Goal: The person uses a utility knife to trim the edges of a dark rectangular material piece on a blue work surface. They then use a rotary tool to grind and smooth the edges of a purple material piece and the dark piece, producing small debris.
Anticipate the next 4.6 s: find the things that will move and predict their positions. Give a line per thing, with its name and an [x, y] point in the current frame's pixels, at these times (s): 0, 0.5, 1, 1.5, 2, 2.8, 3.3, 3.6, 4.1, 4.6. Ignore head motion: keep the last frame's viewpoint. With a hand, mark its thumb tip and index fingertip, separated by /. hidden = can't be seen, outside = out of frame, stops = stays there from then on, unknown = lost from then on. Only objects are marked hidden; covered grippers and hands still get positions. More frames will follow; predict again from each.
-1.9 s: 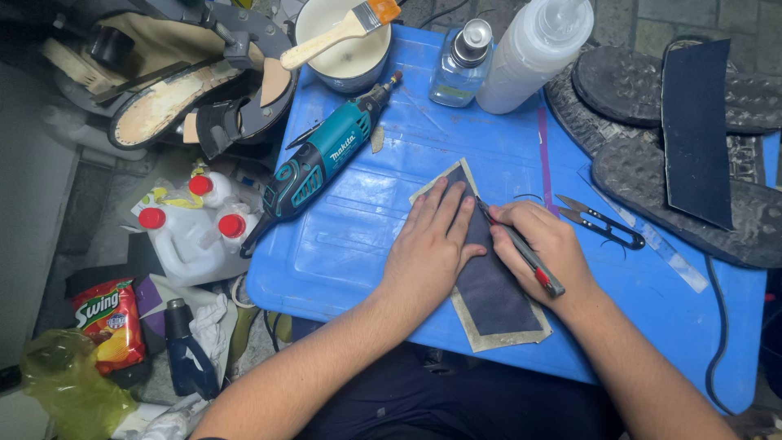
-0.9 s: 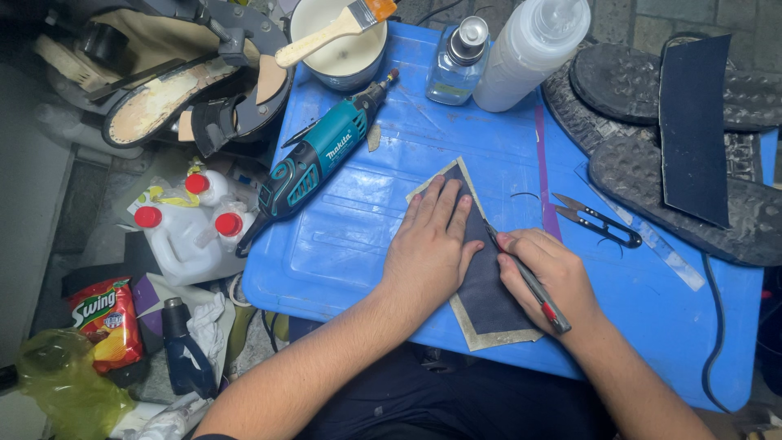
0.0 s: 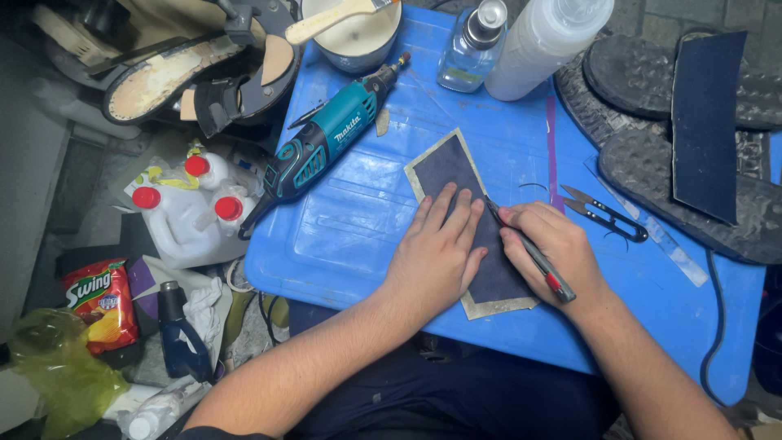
gray and red utility knife: [533, 252] [545, 277] [542, 263] [536, 258] [550, 289] [553, 304] [561, 330] [563, 342] [607, 344] [551, 220]
dark rectangular piece with beige edging: [474, 230] [475, 231] [467, 202] [460, 197] [459, 196] [461, 190] [462, 188] [462, 190] [468, 212] [468, 249]
left hand: [483, 253]/[477, 202] [482, 253]/[475, 202] [486, 258]/[484, 206] [483, 244]/[481, 197] [480, 246]/[478, 198] [493, 270]/[497, 233] [493, 270]/[497, 234] [493, 271]/[496, 236] [494, 300]/[497, 263] [466, 215]/[465, 150]
right hand: [504, 235]/[506, 222] [515, 256]/[513, 241] [514, 244]/[518, 229] [508, 238]/[515, 230] [519, 265]/[524, 257] [523, 278]/[524, 266] [531, 299]/[532, 285] [535, 314]/[537, 301] [567, 323]/[563, 300] [515, 212]/[529, 207]

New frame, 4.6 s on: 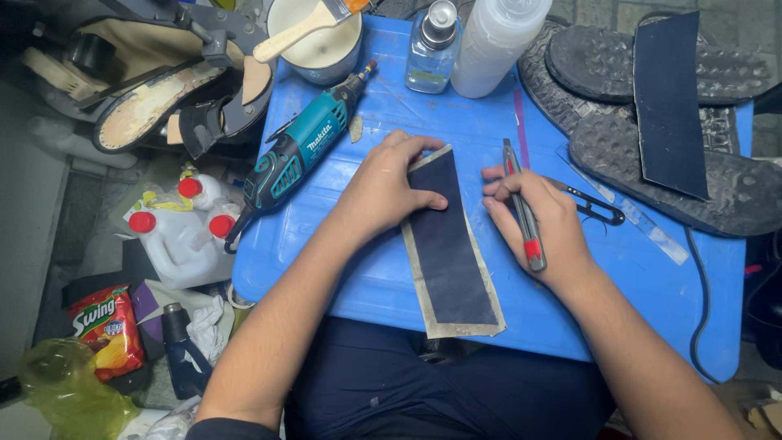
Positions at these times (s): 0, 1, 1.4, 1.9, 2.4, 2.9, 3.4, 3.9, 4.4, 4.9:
gray and red utility knife: [523, 208] [564, 213] [558, 216] [548, 223] [580, 233] [574, 226] [589, 212] [558, 223] [522, 219] [515, 224]
dark rectangular piece with beige edging: [448, 242] [425, 180] [427, 179] [429, 193] [429, 190] [424, 197] [433, 220] [421, 240] stops
purple strip: [522, 132] [522, 132] [522, 132] [522, 132] [519, 155] [539, 192] stops
long thin beige strip: hidden [520, 154] [548, 146] [541, 153] [552, 160] [530, 148] stops
left hand: [444, 210]/[438, 147] [396, 119]/[382, 85] [402, 129]/[382, 74] [476, 242]/[481, 216] [478, 241]/[485, 214] [501, 230]/[493, 208] [461, 199]/[461, 173] [467, 235]/[469, 178] stops
right hand: [489, 203]/[501, 197] [521, 220]/[537, 206] [523, 223]/[531, 203] [512, 232]/[525, 219] [545, 248]/[555, 234] [520, 238]/[550, 223] [555, 198]/[564, 171] [530, 209]/[533, 178] [495, 201]/[499, 182] [491, 206]/[494, 189]

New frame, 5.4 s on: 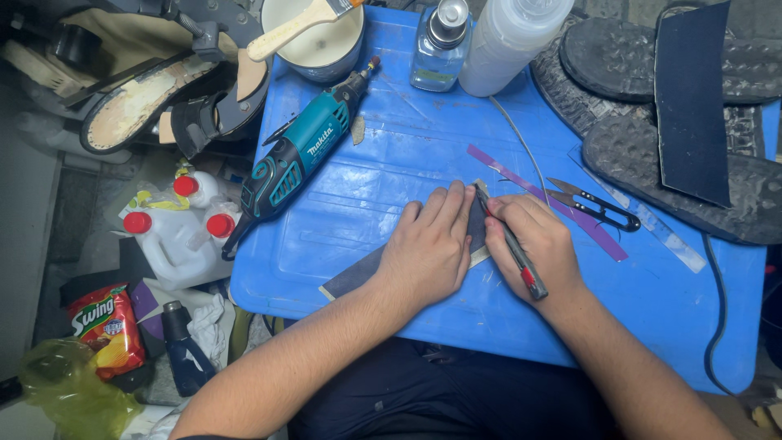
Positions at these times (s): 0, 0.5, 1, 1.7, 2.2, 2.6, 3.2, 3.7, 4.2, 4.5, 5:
gray and red utility knife: [513, 244] [520, 276] [530, 309] [551, 289] [522, 244] [533, 305] [581, 309] [560, 270] [553, 252] [538, 252] [527, 251]
dark rectangular piece with beige edging: [413, 252] [413, 252] [415, 252] [420, 252] [416, 250] [417, 249] [426, 250] [432, 227] [405, 233] stops
short wide beige strip: hidden hidden hidden hidden hidden [503, 245] [503, 245] [503, 245] [503, 245] [505, 265] [544, 206]
left hand: [467, 242]/[465, 186] [467, 242]/[465, 186] [466, 244]/[466, 187] [469, 244]/[471, 191] [468, 246]/[467, 192] [469, 246]/[466, 192] [451, 201]/[438, 187] [363, 225]/[307, 185] [461, 277]/[466, 213] [466, 268]/[465, 204] [463, 268]/[468, 207]
right hand: [490, 222]/[494, 214] [495, 248]/[499, 242] [505, 280]/[508, 268] [523, 266]/[532, 246] [495, 223]/[500, 208] [505, 278]/[511, 266] [539, 285]/[541, 272] [514, 261]/[538, 245] [527, 235]/[515, 210] [511, 234]/[512, 214] [500, 230]/[505, 215]

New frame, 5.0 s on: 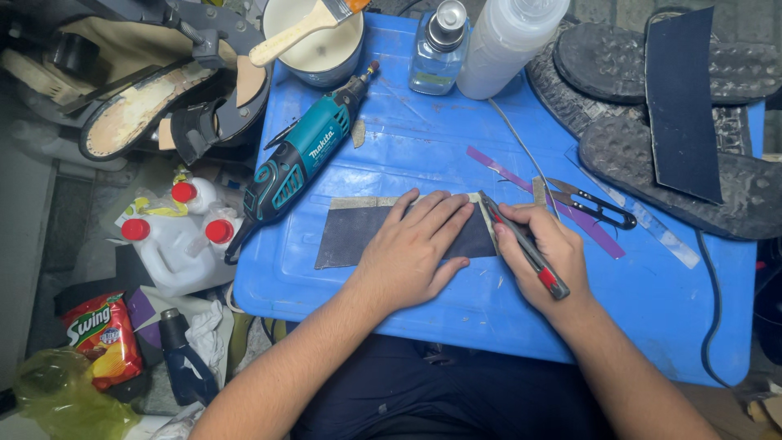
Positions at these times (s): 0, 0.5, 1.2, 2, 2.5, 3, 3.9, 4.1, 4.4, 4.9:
gray and red utility knife: [527, 247] [520, 248] [515, 260] [532, 301] [541, 326] [546, 266] [531, 254] [546, 242] [547, 251] [539, 244]
dark rectangular piece with beige edging: [407, 231] [404, 230] [404, 229] [406, 228] [410, 227] [413, 227] [406, 228] [408, 228] [409, 244] [409, 255]
short narrow beige strip: hidden hidden hidden hidden hidden hidden [491, 222] [491, 222] [491, 226] [494, 258]
left hand: [464, 265]/[468, 205] [465, 264]/[466, 203] [464, 262]/[464, 204] [465, 261]/[467, 204] [467, 259]/[469, 203] [468, 261]/[474, 207] [466, 262]/[469, 206] [471, 262]/[465, 200] [472, 268]/[464, 194] [474, 244]/[474, 216]
right hand: [499, 227]/[504, 212] [493, 228]/[496, 212] [489, 240]/[494, 232] [504, 280]/[509, 268] [512, 305]/[516, 291] [520, 248]/[524, 228] [504, 231]/[509, 215] [512, 220]/[511, 211] [502, 242]/[512, 231] [495, 241]/[508, 229]

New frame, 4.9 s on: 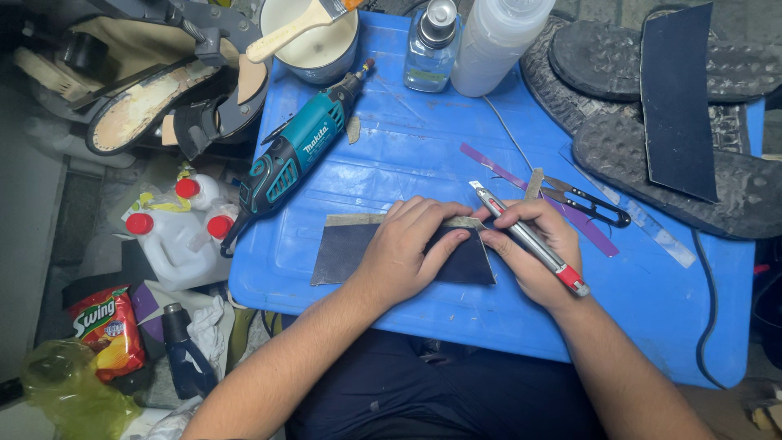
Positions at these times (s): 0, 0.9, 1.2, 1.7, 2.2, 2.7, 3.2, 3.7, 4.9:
gray and red utility knife: [532, 241] [557, 229] [555, 243] [539, 268] [573, 246] [529, 251] [474, 247] [471, 255] [582, 225]
dark rectangular piece with beige edging: [401, 249] [380, 233] [386, 230] [396, 203] [412, 202] [436, 171] [437, 163] [441, 163] [433, 184]
short narrow beige strip: [486, 254] [499, 202] [509, 203] stops
left hand: [465, 239]/[465, 211] [449, 219]/[439, 191] [461, 253]/[449, 212] [470, 252]/[462, 222] [462, 268]/[463, 235] [419, 244]/[434, 221] [414, 255]/[428, 223] [418, 256]/[429, 223] [436, 263]/[454, 224]
right hand: [488, 237]/[501, 225] [527, 212]/[528, 189] [528, 227]/[530, 199] [509, 246]/[518, 218] [544, 222]/[571, 194] [485, 255]/[479, 241] [436, 262]/[431, 244] [432, 266]/[427, 248] [542, 207]/[543, 201]

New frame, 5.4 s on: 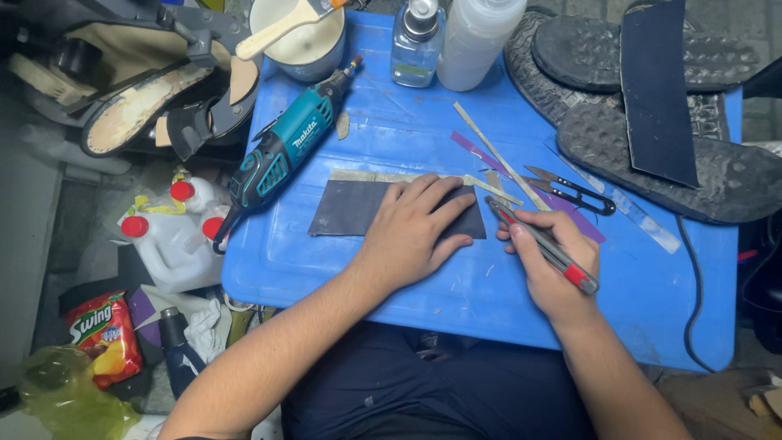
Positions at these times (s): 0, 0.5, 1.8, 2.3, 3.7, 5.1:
gray and red utility knife: [545, 247] [535, 246] [528, 277] [527, 276] [536, 312] [534, 241]
left hand: [468, 244]/[470, 197] [474, 242]/[479, 204] [472, 240]/[478, 206] [473, 241]/[481, 219] [473, 245]/[476, 200] [471, 253]/[484, 173]
right hand: [517, 228]/[518, 217] [511, 228]/[513, 214] [499, 257]/[505, 247] [499, 256]/[508, 246] [510, 287]/[518, 274] [497, 231]/[508, 224]

